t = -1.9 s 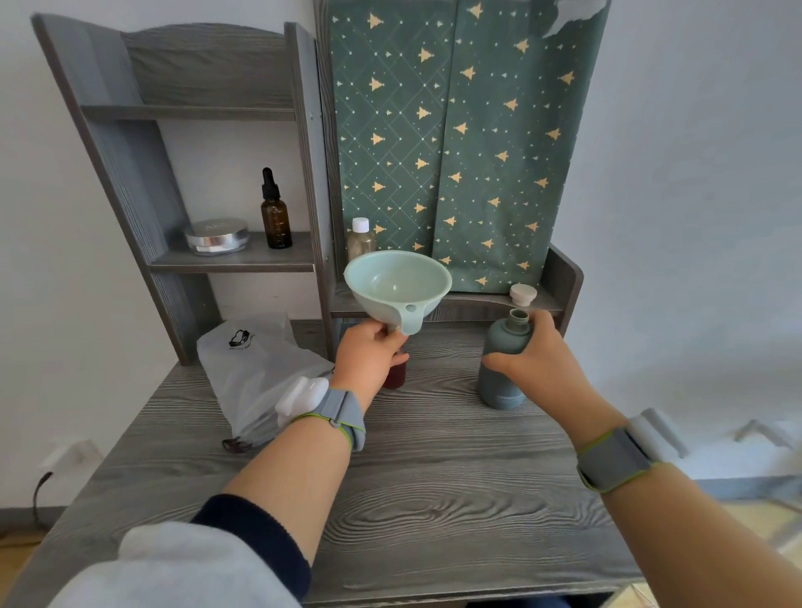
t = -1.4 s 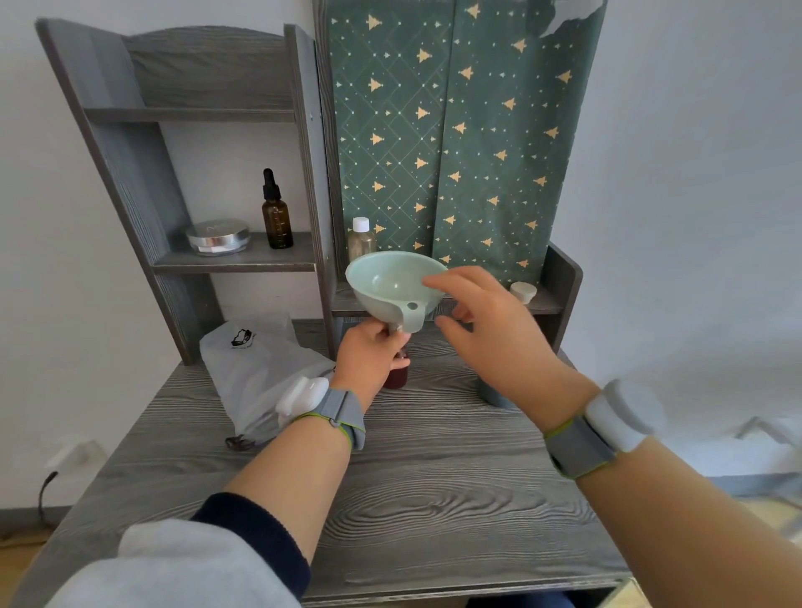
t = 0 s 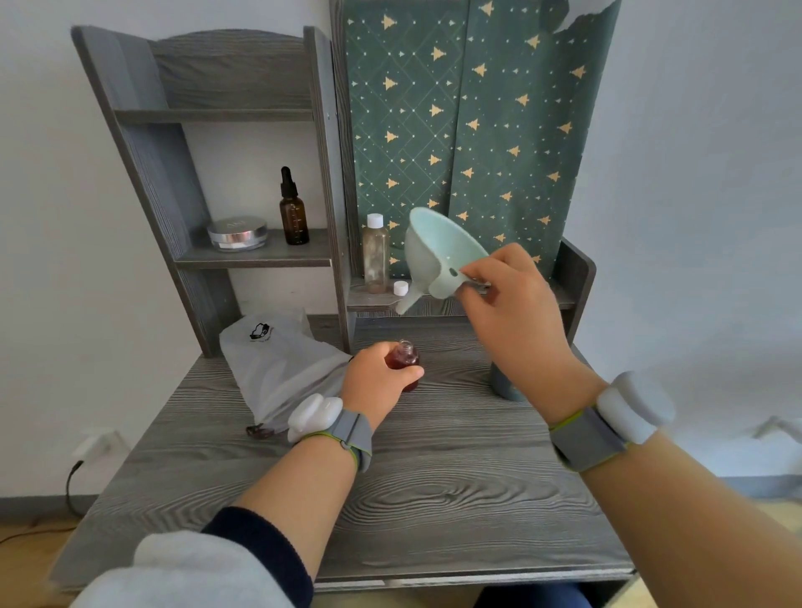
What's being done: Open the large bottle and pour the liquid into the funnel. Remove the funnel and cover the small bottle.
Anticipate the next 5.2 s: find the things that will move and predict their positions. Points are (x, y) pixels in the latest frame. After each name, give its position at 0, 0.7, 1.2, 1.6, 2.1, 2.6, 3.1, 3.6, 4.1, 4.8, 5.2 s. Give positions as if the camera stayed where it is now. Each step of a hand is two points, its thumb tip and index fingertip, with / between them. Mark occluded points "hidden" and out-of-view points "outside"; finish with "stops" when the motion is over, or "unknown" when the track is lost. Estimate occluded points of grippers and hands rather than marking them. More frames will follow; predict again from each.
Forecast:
mint green funnel: (439, 255) (431, 329) (428, 341) (434, 345) (414, 357) stops
small white screw cap: (401, 288) (401, 288) (401, 288) (401, 288) (401, 288) (401, 288) (397, 286) (395, 301) (399, 350) (396, 351) (397, 356)
left hand: (423, 367)/(407, 345) (415, 379)/(402, 357) stops
right hand: (462, 281)/(461, 273) (456, 342)/(445, 345) (465, 378)/(461, 367) (452, 377)/(455, 372) (438, 348)/(429, 336) (406, 271)/(406, 271) (401, 279)/(405, 286) (395, 298)/(390, 291) (402, 346)/(387, 340) (385, 349)/(402, 347) (388, 338)/(386, 330)

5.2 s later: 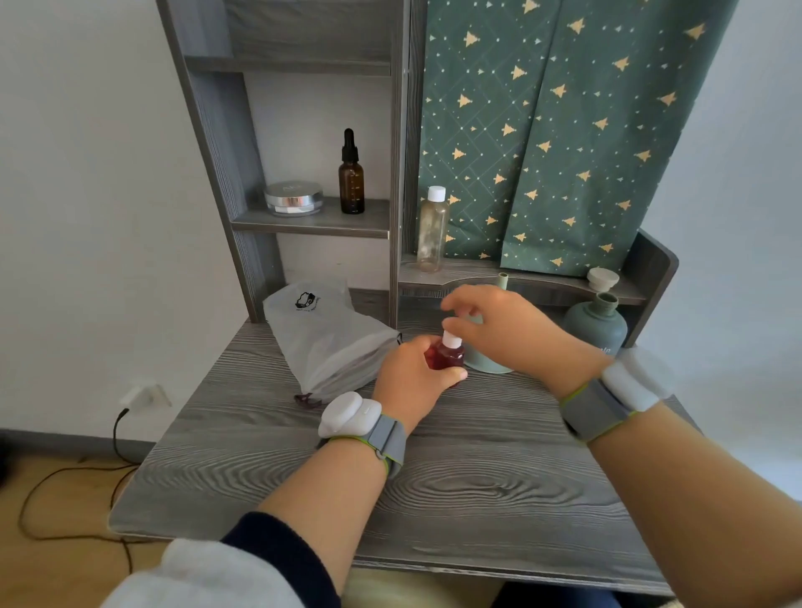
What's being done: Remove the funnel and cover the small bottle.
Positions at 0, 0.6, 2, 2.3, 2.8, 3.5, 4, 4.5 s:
small bottle of dark red liquid: (445, 357) (442, 356) (442, 357) (441, 357) (437, 358) (406, 339) (406, 332) (406, 332)
small white screw cap: (452, 338) hidden (452, 334) (451, 334) (446, 332) (409, 312) stops
left hand: (465, 368)/(452, 342) (464, 368)/(451, 348) (463, 371)/(455, 355) (463, 365)/(450, 359) (453, 373)/(447, 350) (384, 367)/(397, 355) (403, 359)/(415, 352) (406, 362)/(417, 354)
right hand: (444, 319)/(441, 310) (435, 321)/(458, 331) (441, 330)/(453, 325) (441, 326)/(456, 320) (442, 332)/(441, 327) (407, 311)/(408, 304) (438, 280)/(437, 256) (439, 200)/(438, 182)

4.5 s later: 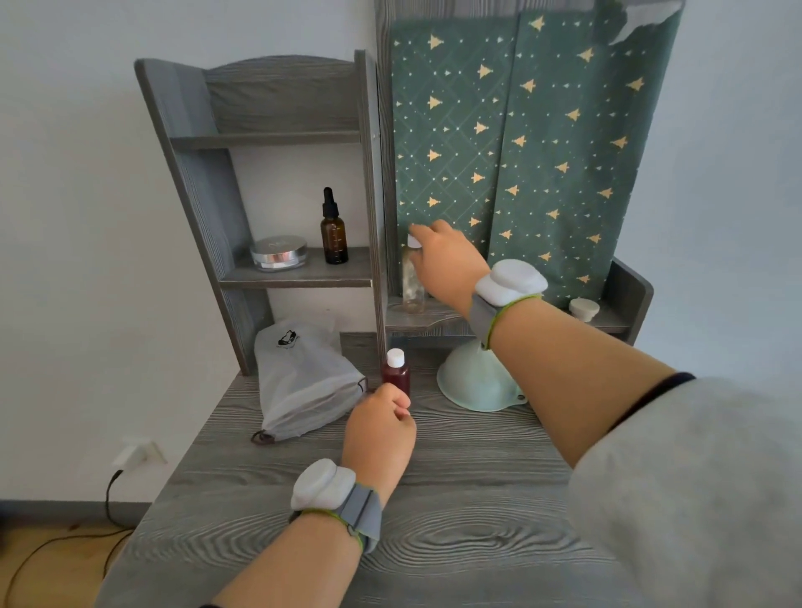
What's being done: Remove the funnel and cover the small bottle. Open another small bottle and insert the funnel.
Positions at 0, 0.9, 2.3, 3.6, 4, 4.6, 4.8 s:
small clear bottle: (414, 280) (446, 353) (443, 412) stops
small white screw cap: (414, 239) (447, 307) (445, 366) stops
left hand: (398, 408)/(408, 398) (427, 414)/(420, 393) (462, 411)/(451, 391) (463, 413)/(457, 387) stops
right hand: (418, 247)/(417, 230) (446, 303)/(445, 301) (427, 358)/(452, 358) (430, 372)/(445, 354) (447, 368)/(437, 362) (445, 366)/(431, 357) (426, 365)/(441, 345)

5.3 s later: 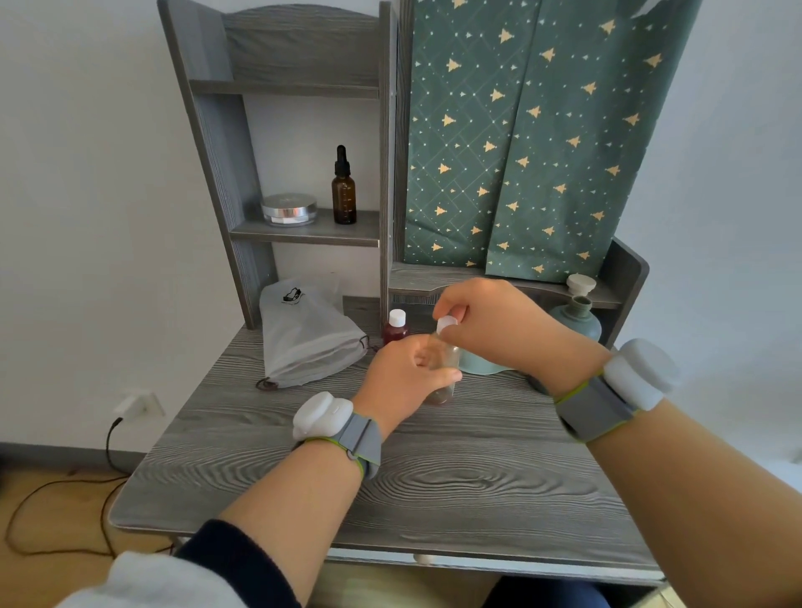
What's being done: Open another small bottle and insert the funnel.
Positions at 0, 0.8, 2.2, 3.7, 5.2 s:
mint green funnel: (480, 357) (480, 357) (483, 335) (498, 215) (497, 250)
small white screw cap: (446, 323) (431, 268) (428, 280) stops
right hand: (448, 321)/(433, 320) (434, 266)/(434, 261) (475, 298)/(487, 297) (537, 232)/(529, 238) (458, 317)/(461, 298)

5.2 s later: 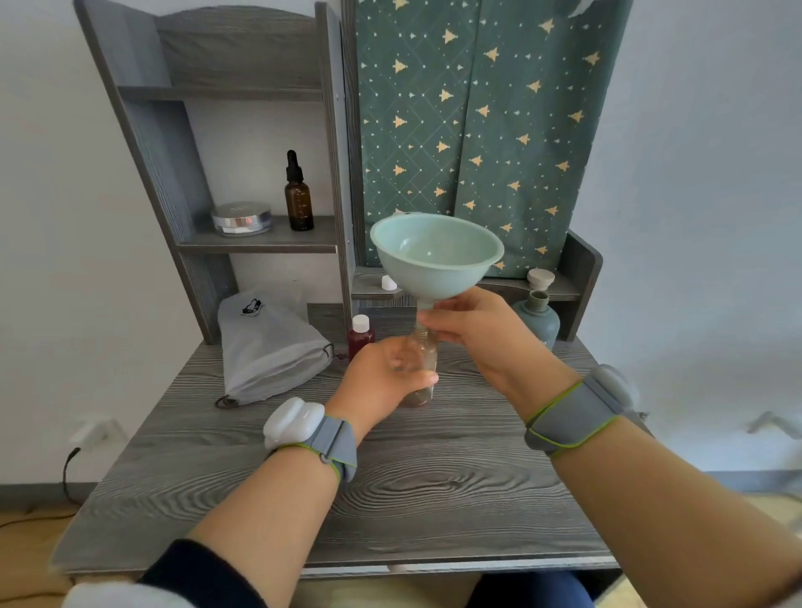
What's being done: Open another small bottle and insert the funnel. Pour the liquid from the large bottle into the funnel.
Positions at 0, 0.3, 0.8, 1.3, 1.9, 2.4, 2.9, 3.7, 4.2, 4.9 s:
large gray-green bottle: (534, 327) (534, 327) (534, 327) (534, 327) (534, 327) (534, 327) (534, 327) (536, 337) (538, 332) (554, 213)
left hand: (435, 373)/(430, 358) (435, 373)/(431, 353) (440, 329)/(426, 307) (437, 317)/(429, 300) (434, 312)/(432, 308) (429, 308)/(434, 311) (430, 309)/(431, 317) (431, 307)/(437, 311) (434, 304)/(441, 306) (433, 306)/(440, 313)
right hand: (418, 320)/(419, 301) (418, 318)/(419, 300) (419, 309)/(420, 294) (442, 343)/(434, 313) (411, 354)/(419, 337) (413, 353)/(416, 334) (472, 335)/(460, 301) (494, 338)/(543, 309) (493, 333)/(534, 311) (499, 258)/(536, 200)

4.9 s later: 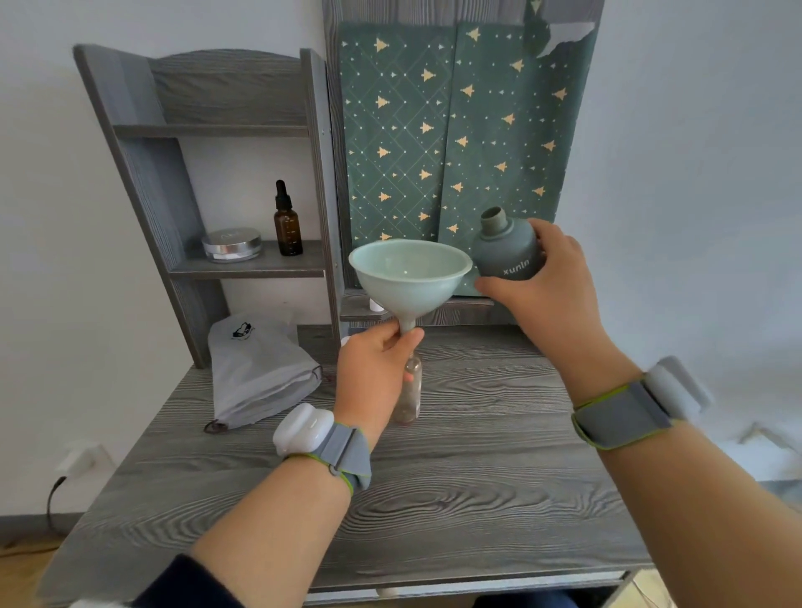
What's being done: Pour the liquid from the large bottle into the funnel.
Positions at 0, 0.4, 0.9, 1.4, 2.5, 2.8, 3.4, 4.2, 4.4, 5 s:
large gray-green bottle: (506, 252) (497, 220) (485, 203) (480, 203) (476, 202) stops
right hand: (478, 281)/(511, 226) (476, 259)/(502, 191) (472, 246)/(486, 177) (475, 242)/(482, 175) (483, 234)/(481, 169) (485, 233)/(482, 169) (486, 233)/(478, 168) (487, 233)/(477, 167) (484, 234)/(477, 168) (490, 230)/(480, 165)

